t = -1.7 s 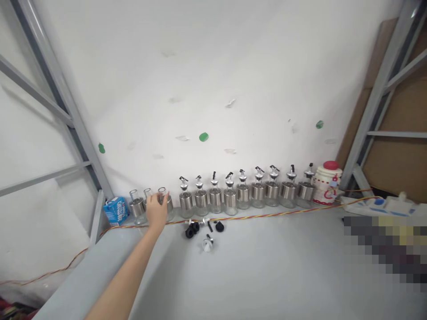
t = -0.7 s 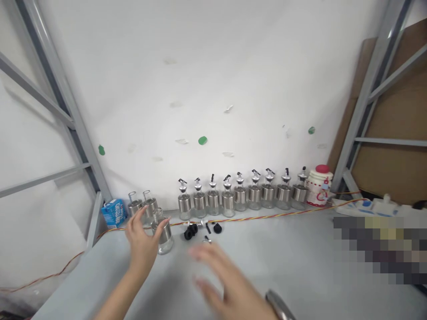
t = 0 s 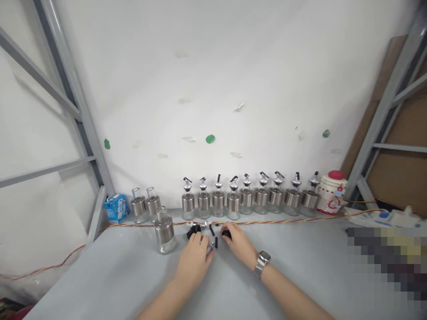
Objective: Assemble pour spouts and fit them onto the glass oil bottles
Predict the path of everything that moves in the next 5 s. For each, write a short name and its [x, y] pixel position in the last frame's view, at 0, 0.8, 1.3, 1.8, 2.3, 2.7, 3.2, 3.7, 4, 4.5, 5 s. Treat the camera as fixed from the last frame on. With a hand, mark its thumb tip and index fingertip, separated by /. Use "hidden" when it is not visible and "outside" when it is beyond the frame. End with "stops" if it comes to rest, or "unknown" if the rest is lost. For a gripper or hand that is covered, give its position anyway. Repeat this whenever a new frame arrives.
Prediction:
black spout stopper: [225, 234] [219, 237] [215, 237] [211, 241] [212, 247] [211, 245] [209, 244] [208, 247] [210, 247] [207, 244] [206, 239]
left hand: [211, 251]/[210, 246] [211, 237]/[208, 241] [216, 245]/[213, 234] [207, 235]/[210, 235] [209, 242]/[212, 237] [216, 250]/[214, 233] [212, 248]/[211, 236] [215, 251]/[214, 241] [217, 253]/[214, 244] [214, 247]/[212, 241] [201, 231]/[212, 239]
right hand: [226, 236]/[220, 229] [220, 233]/[218, 229] [217, 240]/[213, 235] [217, 247]/[209, 236] [210, 253]/[216, 251] [218, 251]/[218, 252] [214, 254]/[219, 255] [212, 259]/[217, 256] [213, 260]/[217, 255] [210, 261]/[218, 254] [217, 243]/[221, 252]

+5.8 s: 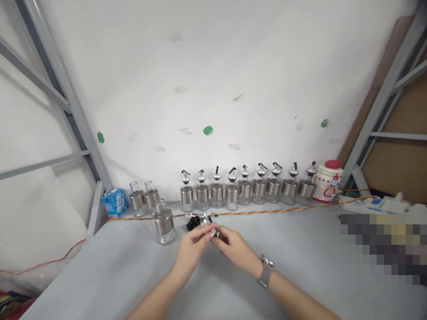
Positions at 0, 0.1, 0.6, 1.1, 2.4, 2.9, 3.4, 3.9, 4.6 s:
silver pour spout body: [208, 235] [208, 235] [210, 237] hidden [199, 230] [209, 238] hidden hidden [212, 241]
black spout stopper: hidden hidden hidden [212, 237] [196, 226] [210, 235] [210, 241] [212, 240] [214, 240]
left hand: [214, 233]/[217, 225] [215, 234]/[218, 226] [217, 237]/[219, 227] [212, 230]/[213, 225] [203, 224]/[206, 224] [207, 226]/[213, 231] [209, 231]/[211, 238] [214, 235]/[214, 241] unknown
right hand: [214, 237]/[213, 240] [213, 236]/[210, 238] [217, 242]/[219, 249] [216, 241]/[213, 239] [217, 236]/[216, 234] [218, 228]/[217, 241] [213, 233]/[208, 245] [215, 230]/[205, 237] [217, 227]/[213, 244]

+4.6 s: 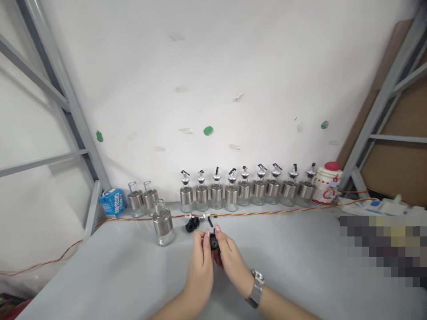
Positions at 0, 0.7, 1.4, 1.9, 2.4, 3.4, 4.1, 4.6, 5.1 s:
silver pour spout body: [211, 243] [207, 239] [207, 241] [212, 239] [213, 241] [213, 246] [219, 256] [216, 249] [220, 260]
black spout stopper: [213, 242] [206, 234] [207, 237] [212, 233] [213, 235] [214, 238] [220, 247] [216, 239] [216, 241]
right hand: [216, 228]/[213, 245] [218, 222]/[218, 251] [215, 247]/[206, 234] [220, 239]/[216, 242] [219, 243]/[218, 247] [219, 248]/[220, 249] [226, 261]/[229, 260] [222, 253]/[224, 249] [220, 258]/[226, 262]

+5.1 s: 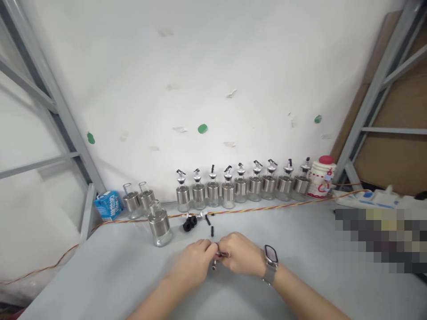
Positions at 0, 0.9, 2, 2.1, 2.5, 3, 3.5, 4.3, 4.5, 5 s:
silver pour spout body: [217, 258] [212, 253] [196, 225] [196, 224] [195, 224] [197, 226] [203, 227] [205, 229] [206, 229] [208, 231]
black spout stopper: [213, 239] [213, 242] [190, 220] [190, 220] [189, 220] [191, 223] [196, 228] [197, 230] [198, 229] [200, 232]
small dark spout pin: [213, 214] [213, 214] [213, 214] [213, 214] [216, 221] [208, 229] [211, 227] hidden hidden hidden
left hand: [206, 258]/[213, 260] [205, 245]/[208, 254] [195, 219]/[197, 218] [194, 219]/[198, 218] [193, 219]/[197, 219] [198, 223]/[196, 222] [205, 232]/[204, 220] [208, 238]/[206, 220] [206, 235]/[205, 219] [208, 238]/[207, 223]
right hand: [217, 256]/[223, 259] [214, 252]/[222, 259] [215, 214]/[214, 213] [215, 215]/[214, 214] [215, 221]/[215, 224] [211, 227]/[214, 226] [211, 230]/[215, 225] [211, 231]/[212, 220] [212, 231]/[206, 219] [216, 225]/[207, 234]

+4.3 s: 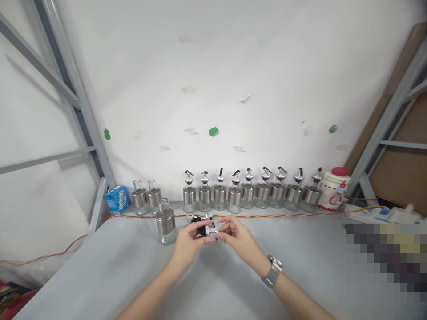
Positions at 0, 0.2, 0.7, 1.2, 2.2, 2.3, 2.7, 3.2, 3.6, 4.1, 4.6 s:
silver pour spout body: [211, 231] [212, 231] [215, 233] [203, 221] [202, 233] [201, 232] [207, 238] [210, 242] [211, 244] [212, 242] [213, 251]
black spout stopper: [203, 231] [204, 230] [207, 234] [196, 223] [200, 241] [200, 241] [200, 242] [203, 246] [205, 248] [206, 246] [207, 256]
black spout lever cap: [217, 235] [217, 235] [217, 235] [217, 235] [218, 233] [218, 234] [217, 235] [219, 240] [218, 240] [223, 235] [221, 247]
left hand: [214, 240]/[212, 223] [212, 237]/[211, 221] [214, 240]/[214, 226] [206, 226]/[203, 214] [209, 231]/[208, 231] [210, 234]/[208, 232] [217, 240]/[210, 242] [221, 245]/[216, 248] [222, 248]/[217, 250] [222, 248]/[217, 245] [215, 234]/[218, 246]
right hand: [217, 234]/[218, 222] [218, 234]/[212, 221] [224, 228]/[213, 236] [226, 219]/[224, 223] [223, 228]/[222, 229] [223, 227]/[221, 227] [221, 232]/[217, 226] [220, 236]/[220, 234] [218, 237]/[221, 243] [226, 227]/[232, 236] [224, 238]/[229, 246]

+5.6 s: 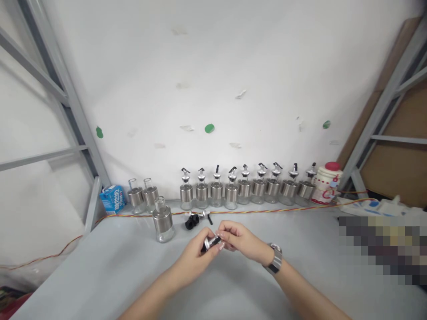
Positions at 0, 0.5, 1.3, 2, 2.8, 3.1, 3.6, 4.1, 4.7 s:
right hand: [221, 232]/[225, 239] [219, 230]/[223, 239] [221, 230]/[226, 239] [221, 230]/[223, 227] [220, 227]/[229, 239] [224, 231]/[228, 238] [220, 234]/[226, 242] stops

